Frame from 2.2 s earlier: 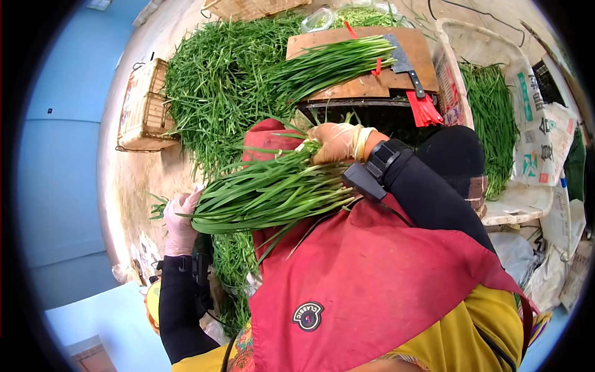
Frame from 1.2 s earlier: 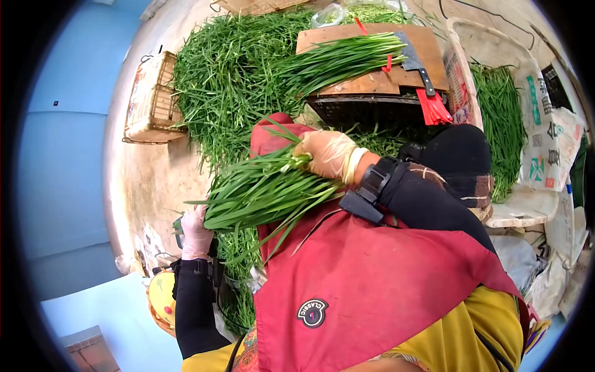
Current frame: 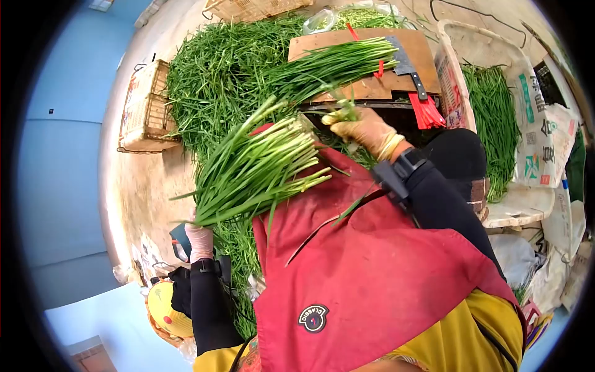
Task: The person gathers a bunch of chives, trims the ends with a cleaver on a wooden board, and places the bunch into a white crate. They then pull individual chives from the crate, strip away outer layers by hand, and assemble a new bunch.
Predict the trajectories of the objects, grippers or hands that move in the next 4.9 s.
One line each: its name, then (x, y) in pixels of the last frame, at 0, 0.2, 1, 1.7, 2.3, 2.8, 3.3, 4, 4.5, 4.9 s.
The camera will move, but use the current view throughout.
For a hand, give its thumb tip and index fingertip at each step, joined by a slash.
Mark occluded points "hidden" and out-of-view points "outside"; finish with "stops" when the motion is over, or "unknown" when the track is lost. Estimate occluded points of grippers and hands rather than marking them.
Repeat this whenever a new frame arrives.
bunch of green chives: (256, 172) (258, 170) (271, 156) (274, 168) (272, 167) (274, 165) (276, 162) (274, 164) (266, 165) (264, 168)
handful of chive leaf scraps: (342, 112) (299, 126) (328, 103) (342, 121) (355, 91) (339, 123) (394, 108) (352, 146) (362, 122) hidden
left hand: (207, 209)/(206, 203) (208, 208)/(206, 204) (213, 188)/(212, 181) (217, 196)/(216, 187) (213, 199)/(219, 194) (228, 209)/(227, 196) (241, 208)/(240, 198) (242, 213)/(242, 206) (244, 220)/(244, 212) (246, 224)/(246, 213)
right hand: (330, 128)/(326, 121) (303, 145)/(304, 135) (315, 126)/(307, 110) (342, 146)/(338, 137) (341, 96)/(338, 93) (328, 133)/(314, 133) (381, 111)/(371, 115) (353, 173)/(345, 170) (358, 136)/(360, 133) (366, 153)/(356, 128)

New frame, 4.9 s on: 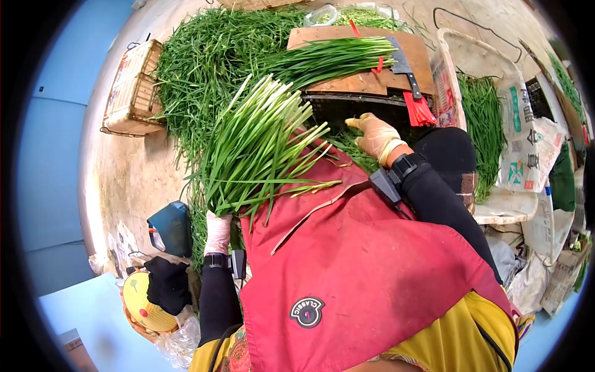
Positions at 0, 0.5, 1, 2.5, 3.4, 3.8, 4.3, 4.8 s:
bunch of green chives: (256, 151) (256, 149) (254, 151) (267, 168) (275, 183) (269, 180) (270, 180) (278, 175)
left hand: (232, 208)/(233, 196) (233, 202)/(233, 198) (229, 203)/(222, 192) (198, 206)/(210, 179) (201, 208)/(222, 188) (202, 208)/(220, 188) (204, 208)/(220, 187) (213, 208)/(222, 189)
right hand: (361, 142)/(353, 117) (344, 140)/(340, 137) (267, 46)/(258, 36) (353, 101)/(345, 100) (316, 120)/(325, 127) (293, 140)/(301, 135) (311, 135)/(316, 132) (318, 121)/(316, 104)

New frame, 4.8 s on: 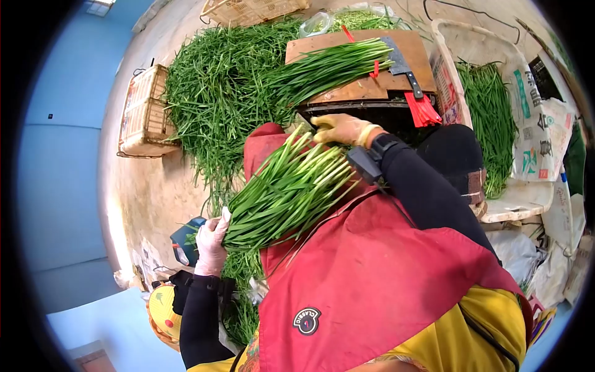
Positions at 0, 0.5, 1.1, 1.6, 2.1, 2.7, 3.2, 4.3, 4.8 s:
bunch of green chives: (284, 193) (282, 190) (283, 198) (283, 195) (281, 187) (279, 172) (276, 175) (271, 176) (276, 173)
left hand: (226, 227)/(231, 210) (230, 223)/(233, 212) (231, 230)/(232, 213) (232, 234)/(229, 212) (230, 227)/(225, 207) (238, 217)/(236, 204) stops
right hand: (317, 136)/(316, 118) (304, 149)/(294, 138) (307, 166)/(325, 163) (338, 142)/(342, 141) (332, 138)/(324, 150) (342, 149)/(331, 140) (319, 143)/(323, 140) (306, 163)/(308, 149) (327, 138)/(329, 136)

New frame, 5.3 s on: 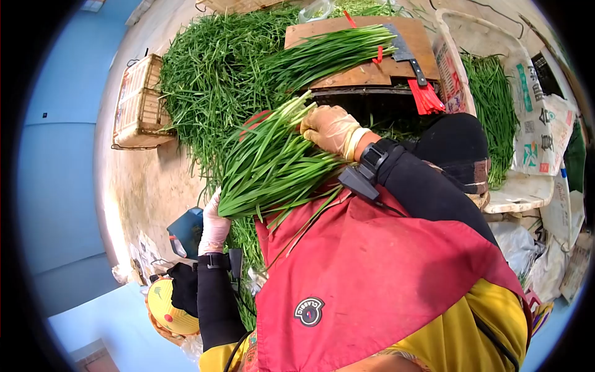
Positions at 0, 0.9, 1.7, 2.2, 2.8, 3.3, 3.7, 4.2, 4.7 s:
bunch of green chives: (274, 163) (280, 165) (283, 163) (285, 161) (285, 164) (282, 162) (284, 161) (266, 138) (279, 148)
left hand: (228, 196)/(229, 184) (229, 202)/(224, 184) (223, 195)/(227, 184) (225, 196)/(228, 184) (230, 198)/(230, 184) (226, 197)/(227, 187) (229, 200)/(229, 188) (227, 221)/(230, 206) (243, 223)/(245, 211)
right hand: (308, 132)/(306, 129) (323, 123)/(325, 122) (365, 111)/(374, 116) (316, 114)/(317, 92) (341, 106)/(342, 99) (323, 128)/(321, 125) (329, 117)/(324, 129) (352, 30)/(315, 22) (318, 120)/(319, 101)

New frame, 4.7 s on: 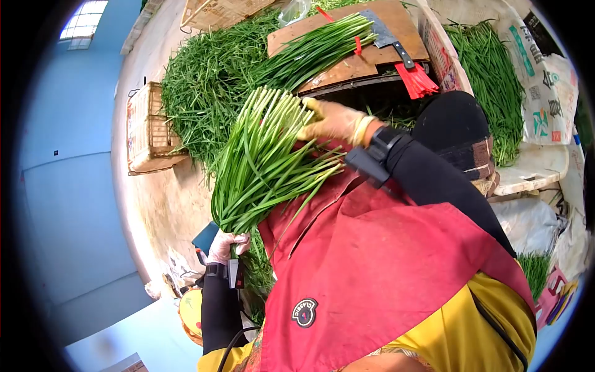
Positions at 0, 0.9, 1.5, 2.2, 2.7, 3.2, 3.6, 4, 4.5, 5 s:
bunch of green chives: (268, 160) (267, 164) (259, 166) stops
left hand: (244, 233)/(247, 222) (251, 236)/(251, 220) (252, 237)/(252, 225) (258, 237)/(258, 225) (260, 237)/(259, 228) (259, 237)/(259, 229) (258, 236)/(259, 225) (258, 237)/(259, 226) (261, 239)/(260, 229) (260, 238)/(260, 230)
right hand: (299, 127)/(301, 106) (378, 81)/(365, 75) outside (341, 160)/(344, 152) (319, 174)/(317, 164) (330, 142)/(336, 139) (323, 178)/(324, 167) (326, 189)/(328, 183) (352, 151)/(354, 147) (301, 194)/(313, 184)

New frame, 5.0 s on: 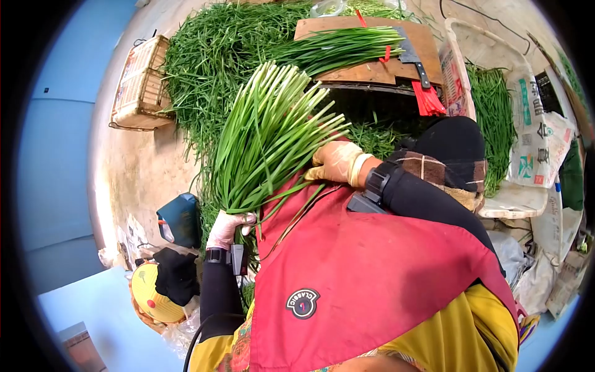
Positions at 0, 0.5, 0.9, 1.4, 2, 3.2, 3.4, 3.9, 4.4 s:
bunch of green chives: (268, 139) (266, 139) (271, 140) (272, 128) (337, 8) (316, 147) (325, 138) (339, 145) (354, 150)
left hand: (253, 214)/(252, 206) (252, 216)/(252, 205) (253, 214)/(252, 202) (209, 185)/(212, 165) outside (301, 126)/(296, 106) (327, 139)/(323, 102) (320, 137)/(336, 119) (355, 163)/(360, 142)
right hand: (311, 173)/(322, 167) (362, 156)/(363, 154) (358, 150)/(364, 148) (349, 165)/(353, 164) (362, 124)/(328, 131) (352, 90)/(326, 93) (352, 86)/(321, 87) (357, 101)/(330, 77) (385, 83)/(381, 89)

